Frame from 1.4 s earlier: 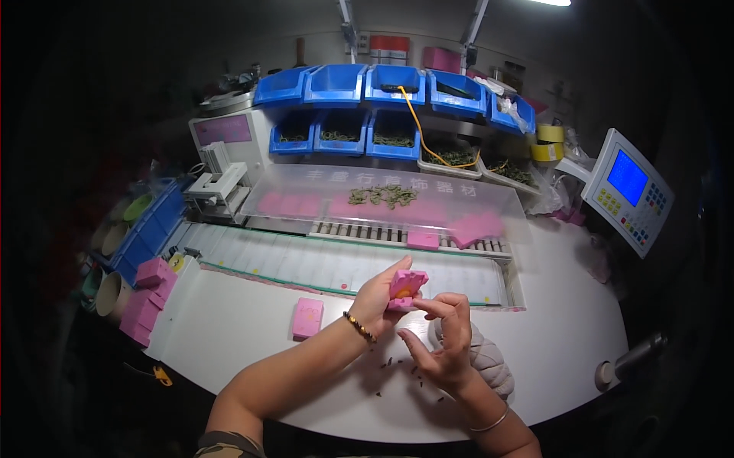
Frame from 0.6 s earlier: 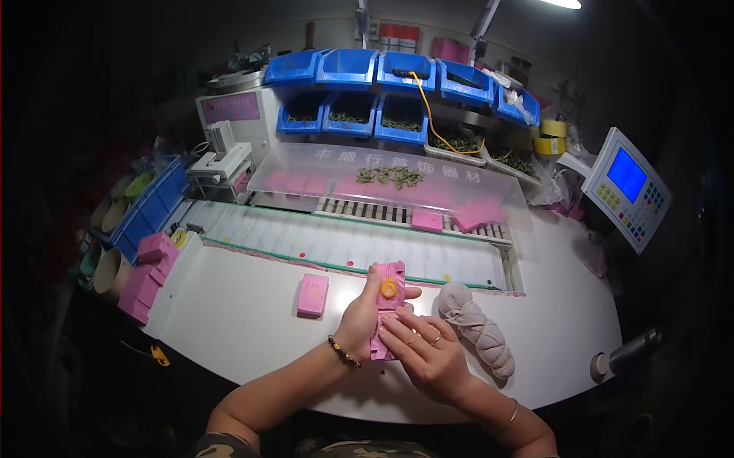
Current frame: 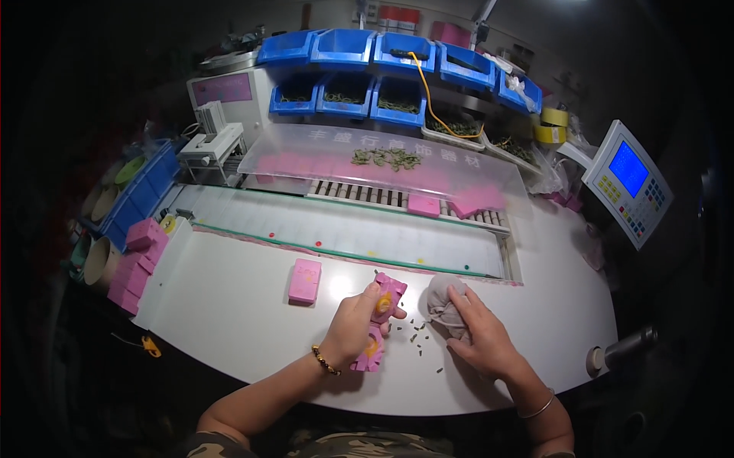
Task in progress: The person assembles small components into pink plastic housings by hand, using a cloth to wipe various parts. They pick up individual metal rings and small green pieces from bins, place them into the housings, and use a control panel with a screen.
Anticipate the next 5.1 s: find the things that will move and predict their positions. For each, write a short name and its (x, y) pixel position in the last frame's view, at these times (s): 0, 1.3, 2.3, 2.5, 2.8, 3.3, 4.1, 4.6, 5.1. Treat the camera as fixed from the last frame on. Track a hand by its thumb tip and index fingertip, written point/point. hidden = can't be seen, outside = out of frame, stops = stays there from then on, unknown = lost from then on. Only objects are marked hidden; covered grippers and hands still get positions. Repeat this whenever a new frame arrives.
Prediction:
pink two-part mold: (378, 321) (363, 305) (328, 291) (322, 272) (359, 286) (392, 296) (293, 202) (255, 201) (255, 201)
pink two-part mold: (304, 281) (304, 281) (304, 281) (304, 281) (304, 281) (304, 281) (304, 281) (339, 285) (401, 291)
gray bundled cloth pouch: (456, 315) (427, 312) (430, 332) (472, 318) (462, 316) (476, 326) stops
left hand: (373, 284)/(397, 304) (338, 270)/(377, 280) (293, 259)/(324, 251) (296, 252)/(331, 257) (344, 269)/(359, 263) (386, 307)/(381, 281) (300, 216)/(287, 207) (349, 305)/(336, 265) (403, 322)/(422, 259)
right hand: (449, 347)/(452, 290) (437, 334)/(418, 307) (437, 353)/(413, 331) (476, 329)/(457, 309) (456, 324)/(444, 296) (410, 303)/(423, 290) (395, 300)/(405, 271) (389, 305)/(397, 276) (405, 312)/(404, 274)

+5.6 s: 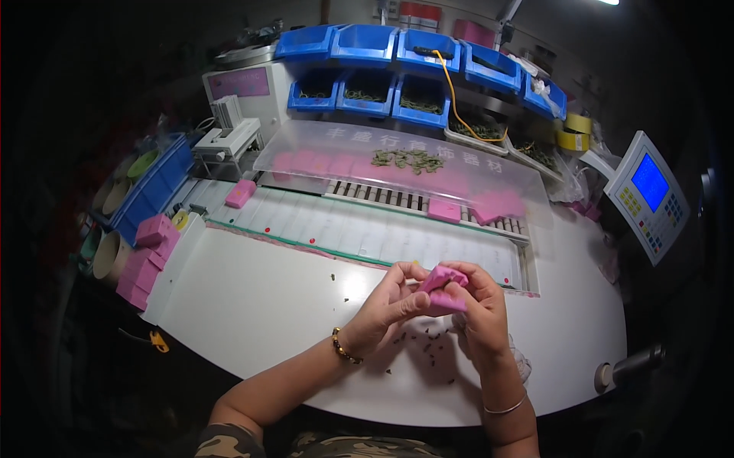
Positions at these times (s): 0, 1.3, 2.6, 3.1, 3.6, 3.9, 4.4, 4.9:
pink two-part mold: (443, 291) (389, 305) (411, 336) (411, 322) (407, 320) (407, 323) (410, 327) (409, 337)
small green ring: hidden hidden (414, 294) (419, 300) (419, 300) (424, 300) (423, 299) (431, 297)
left hand: (424, 296)/(428, 278) (374, 251)/(385, 264) (424, 300)/(423, 295) (417, 305)/(420, 295) (415, 306)/(415, 297) (416, 304)/(415, 296) (422, 309)/(415, 300) (427, 306)/(420, 295)
right hand: (449, 286)/(442, 266) (420, 312)/(422, 307) (440, 296)/(437, 308) (430, 305)/(433, 291) (429, 304)/(432, 294) (432, 303)/(434, 293) (429, 304)/(433, 297) (436, 299)/(439, 293)

